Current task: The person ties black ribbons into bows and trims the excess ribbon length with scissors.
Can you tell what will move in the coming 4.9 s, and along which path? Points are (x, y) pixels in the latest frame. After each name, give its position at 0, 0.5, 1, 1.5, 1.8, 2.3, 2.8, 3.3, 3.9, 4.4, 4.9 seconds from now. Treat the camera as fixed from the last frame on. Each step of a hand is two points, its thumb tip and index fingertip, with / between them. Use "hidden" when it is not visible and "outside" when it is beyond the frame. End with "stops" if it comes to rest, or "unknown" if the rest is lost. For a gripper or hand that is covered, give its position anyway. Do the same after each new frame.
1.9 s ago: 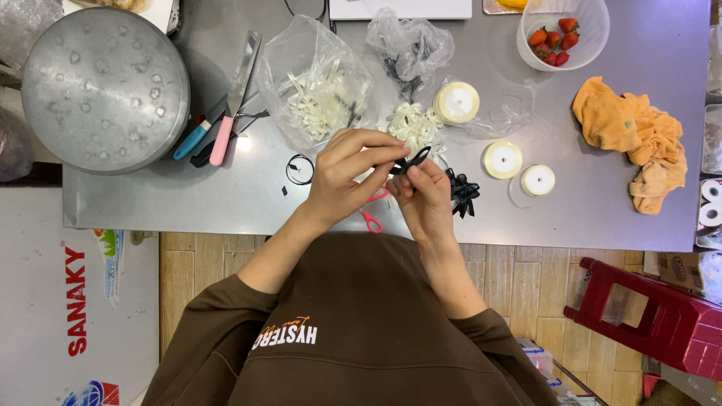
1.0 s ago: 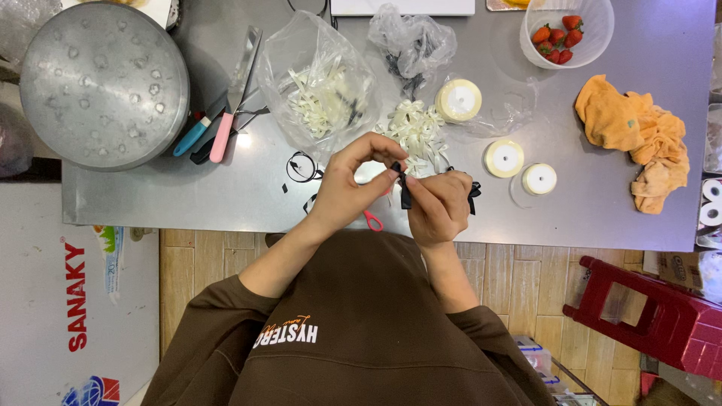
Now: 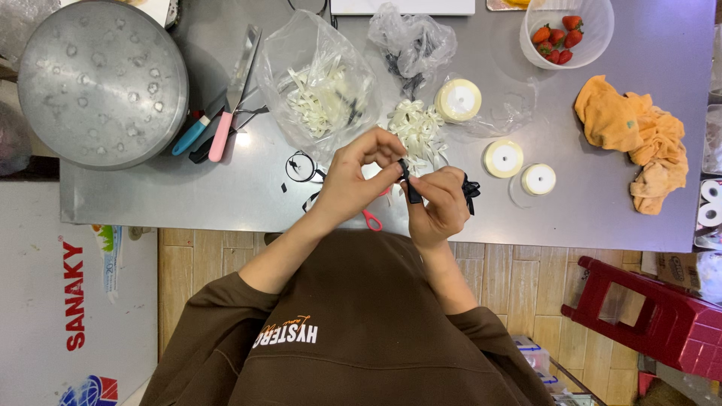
black ribbon tied into a bow: (408, 182) (412, 175) (412, 168) (415, 182) (412, 190) (414, 181) (432, 184) (410, 168) (419, 176) (417, 180) (413, 178)
left hand: (400, 169)/(401, 155) (396, 171)/(394, 165) (398, 181)/(407, 141) (367, 189)/(382, 158) (394, 189)/(384, 193) (396, 170)/(390, 175) (395, 190)/(388, 190) (398, 173)/(406, 162) (400, 189)/(412, 176) (404, 191)/(415, 172) (404, 193)/(415, 171)
right hand: (402, 179)/(416, 180) (411, 179)/(423, 181) (416, 176)/(424, 173) (431, 183)/(446, 161) (427, 186)/(441, 164) (434, 181)/(427, 187) (497, 182)/(472, 188) (426, 171)/(427, 163) (433, 169)/(425, 169) (419, 168)/(416, 166) (412, 179)/(408, 170)

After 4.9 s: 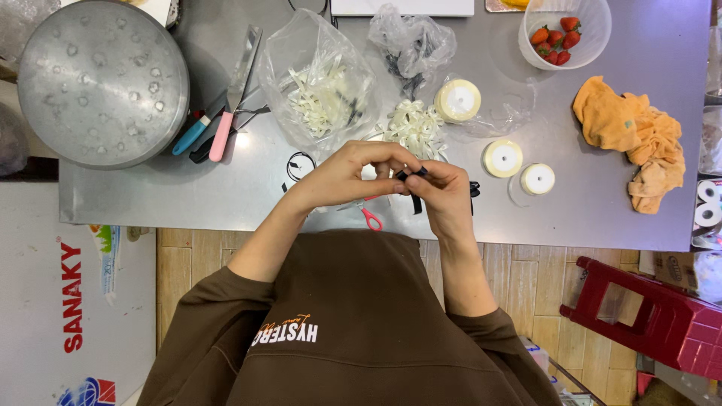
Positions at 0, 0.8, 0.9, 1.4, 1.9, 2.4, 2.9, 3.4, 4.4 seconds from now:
left hand: (403, 192)/(414, 169) (398, 172)/(390, 145) (399, 172)/(390, 144) (411, 184)/(418, 170) (392, 153)/(400, 156) (397, 156)/(390, 139) (411, 195)/(401, 157) (394, 175)/(389, 145) (390, 176)/(386, 142)
right hand: (410, 178)/(407, 169) (407, 188)/(415, 178) (412, 181)/(422, 173) (419, 177)/(430, 181) (422, 178)/(428, 171) (434, 173)/(435, 169) (457, 165)/(456, 158) (416, 175)/(415, 164) (424, 182)/(424, 176)

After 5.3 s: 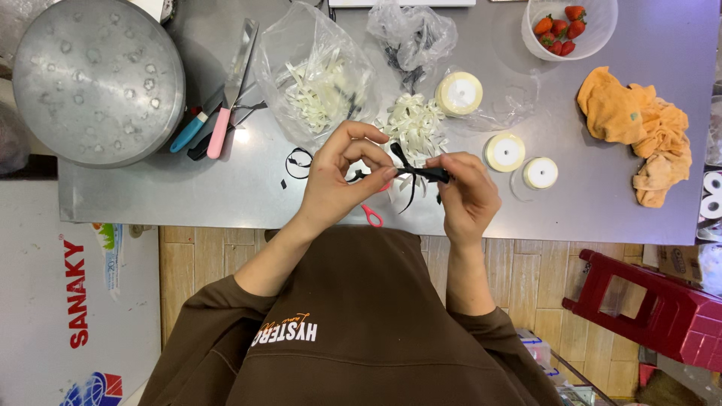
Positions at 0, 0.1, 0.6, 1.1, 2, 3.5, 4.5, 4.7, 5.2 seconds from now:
black ribbon tied into a bow: (413, 171) (413, 175) (418, 183) (409, 188) (414, 192) (417, 186) (403, 185) stops
left hand: (392, 174)/(383, 140) (393, 175)/(383, 141) (398, 187)/(391, 157) (389, 175)/(398, 162) (398, 184)/(407, 167) (400, 199)/(392, 158) (390, 178)/(395, 171) (392, 176)/(394, 164) (392, 174)/(396, 162)
right hand: (438, 177)/(442, 159) (438, 176)/(437, 167) (444, 166)/(429, 165) (422, 175)/(428, 173) (423, 177)/(430, 173) (447, 169)/(467, 174) (405, 177)/(428, 186) (414, 174)/(431, 175) (414, 175)/(419, 172)

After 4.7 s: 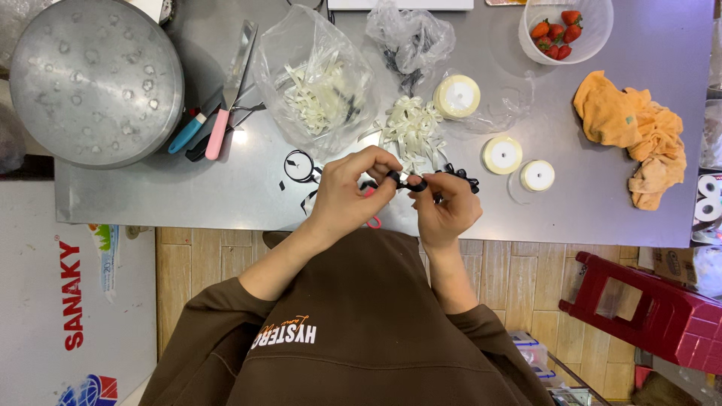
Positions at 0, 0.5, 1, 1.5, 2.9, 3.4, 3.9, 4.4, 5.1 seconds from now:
black ribbon tied into a bow: (406, 185) (404, 187) (402, 180) (398, 174) (403, 181) (398, 177) (402, 174) (413, 169) (408, 172)
left hand: (392, 177)/(394, 165) (391, 175)/(396, 164) (389, 179)/(389, 165) (377, 166)/(370, 161) (386, 178)/(380, 158) (385, 169)/(373, 161) (388, 161)/(385, 159) (394, 177)/(386, 140) (392, 172)/(401, 159)
right hand: (413, 175)/(430, 177) (413, 176)/(418, 174) (412, 171)/(417, 172) (417, 166)/(436, 165) (419, 164)/(441, 178) (416, 168)/(439, 178) (412, 172)/(435, 176) (430, 156)/(444, 158) (420, 161)/(438, 165)

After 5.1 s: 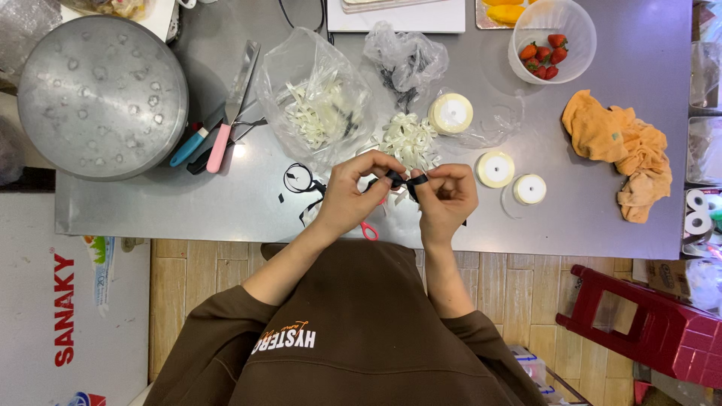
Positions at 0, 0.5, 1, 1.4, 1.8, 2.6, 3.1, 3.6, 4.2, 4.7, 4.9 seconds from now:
black ribbon tied into a bow: (406, 182) (410, 183) (410, 182) (392, 171) (382, 186) (354, 161) (328, 149) (313, 124) (308, 110) (319, 128) (320, 129)
red-handled scissors: (368, 227) (368, 227) (368, 227) (368, 227) (368, 227) (368, 227) (368, 227) (346, 207) (352, 189) (308, 200) (312, 202)
left hand: (390, 182)/(399, 169) (397, 177)/(396, 163) (391, 175)/(384, 178) (377, 170)/(368, 160) (374, 178)/(379, 155) (343, 191)/(344, 153) (317, 177)/(311, 170) (302, 164)/(311, 134) (300, 162)/(311, 118) (300, 181)/(320, 136) (299, 181)/(321, 138)
right hand: (417, 172)/(434, 175) (420, 174)/(431, 174) (424, 177)/(456, 196) (410, 173)/(423, 171) (386, 195)/(390, 185) (355, 169)/(360, 164) (359, 175)/(363, 156) (373, 219)/(372, 199) (361, 214)/(377, 190) (320, 230)/(325, 202) (322, 231)/(325, 204)

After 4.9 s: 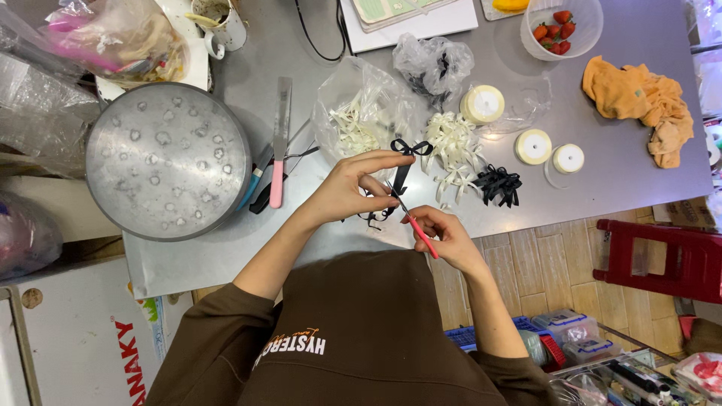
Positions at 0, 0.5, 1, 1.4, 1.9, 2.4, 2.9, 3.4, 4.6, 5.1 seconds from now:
black ribbon tied into a bow: (408, 153) (407, 159) (390, 155) (405, 175) (447, 196) (499, 210) (490, 195) hidden hidden hidden
red-handled scissors: (412, 221) (409, 224) (405, 216) (402, 205) stops
loose black ribbon strip: (373, 214) (373, 214) (373, 214) (373, 214) (373, 214) (373, 214) (373, 214) (376, 183) (401, 175) (431, 168)
left hand: (394, 205)/(410, 161) (388, 209)/(408, 167) (383, 176)/(387, 160) (397, 192)/(388, 182) (438, 203)/(430, 179) (467, 217)/(464, 199) (418, 219)/(412, 212) (363, 178)/(358, 176) (394, 168)/(387, 174) (397, 169)/(395, 175)
right hand: (412, 248)/(406, 222) (407, 242)/(401, 227) (409, 224)/(411, 205) (407, 183)/(405, 176) (448, 202)/(446, 198) (504, 215)/(500, 215) (512, 191)/(514, 197) (459, 202)/(467, 204) (408, 174)/(410, 175) (470, 159)/(456, 172)

